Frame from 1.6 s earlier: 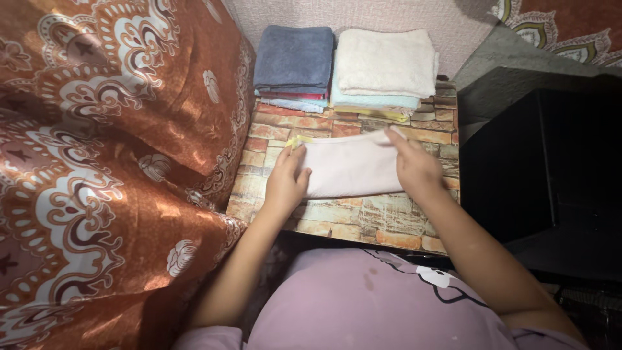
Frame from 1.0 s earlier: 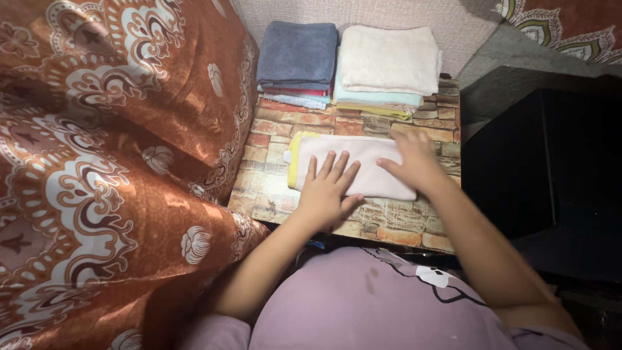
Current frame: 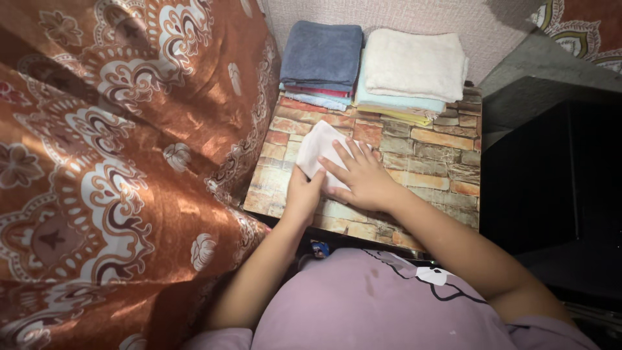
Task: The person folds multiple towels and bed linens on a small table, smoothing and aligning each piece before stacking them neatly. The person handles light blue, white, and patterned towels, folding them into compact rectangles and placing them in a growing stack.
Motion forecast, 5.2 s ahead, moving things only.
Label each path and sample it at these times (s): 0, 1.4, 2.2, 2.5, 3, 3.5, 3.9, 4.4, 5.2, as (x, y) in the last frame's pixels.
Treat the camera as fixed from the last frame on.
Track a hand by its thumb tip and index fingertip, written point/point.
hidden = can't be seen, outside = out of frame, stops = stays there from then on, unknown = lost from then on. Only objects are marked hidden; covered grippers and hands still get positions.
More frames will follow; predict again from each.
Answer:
pale pink towel with yellow trim: (327, 156) outside outside outside outside hidden hidden hidden hidden
dark blue towel: (322, 53) (322, 53) (322, 53) (322, 53) (322, 53) (322, 53) (368, 92) (373, 151) (382, 174)
left hand: (324, 168)/(314, 150) (579, 165)/(574, 150) outside outside outside (389, 79)/(394, 60) (336, 75)/(342, 75) (389, 154)/(381, 139) (352, 145)/(356, 150)
right hand: (330, 192)/(321, 161) outside outside outside outside (429, 152)/(419, 131) (381, 130)/(404, 81) (423, 148)/(406, 125) (430, 183)/(437, 173)

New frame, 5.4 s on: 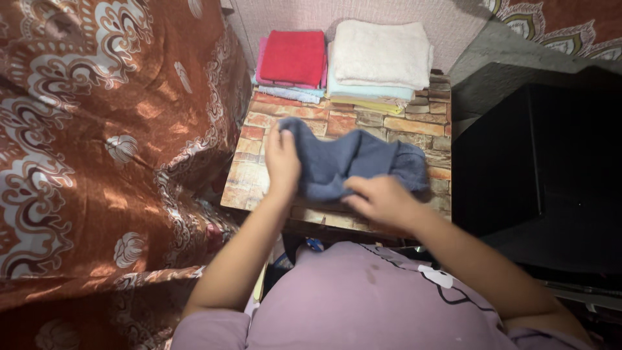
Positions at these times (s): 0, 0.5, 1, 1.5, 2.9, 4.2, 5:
dark blue towel: (350, 165) (338, 165) (344, 177) (351, 197) (343, 175) (336, 163) (320, 168)
left hand: (288, 137)/(285, 124) (351, 204)/(343, 169) (341, 200)/(335, 181) (323, 151)/(324, 145) (351, 198)/(349, 160) (348, 192)/(343, 193) (328, 217)/(300, 191)
right hand: (348, 205)/(348, 193) (376, 170)/(380, 160) (373, 180)/(382, 148) (396, 194)/(385, 180) (406, 169)/(412, 152) (410, 167)/(417, 153) (360, 146)/(353, 121)

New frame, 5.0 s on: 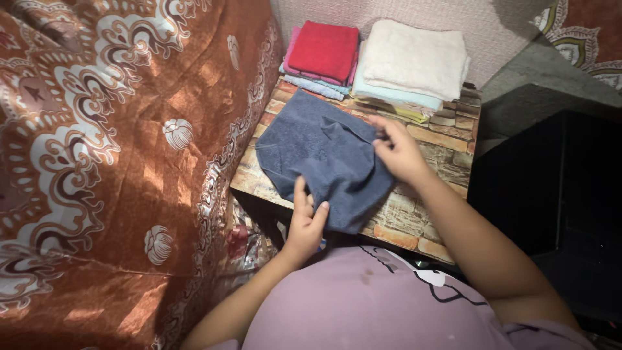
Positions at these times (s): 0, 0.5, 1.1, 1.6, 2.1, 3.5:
dark blue towel: (328, 158) (338, 167) (347, 177) (343, 174) (331, 179) (325, 155)
left hand: (327, 205)/(304, 176) (342, 214)/(320, 168) (335, 192)/(311, 188) (289, 175)/(277, 175) (269, 170)/(263, 162) (364, 195)/(365, 160)
right hand: (372, 143)/(369, 117) (387, 147)/(393, 137) (377, 152)/(384, 134) (397, 115)/(393, 114) (356, 113)/(356, 102) (394, 185)/(390, 178)

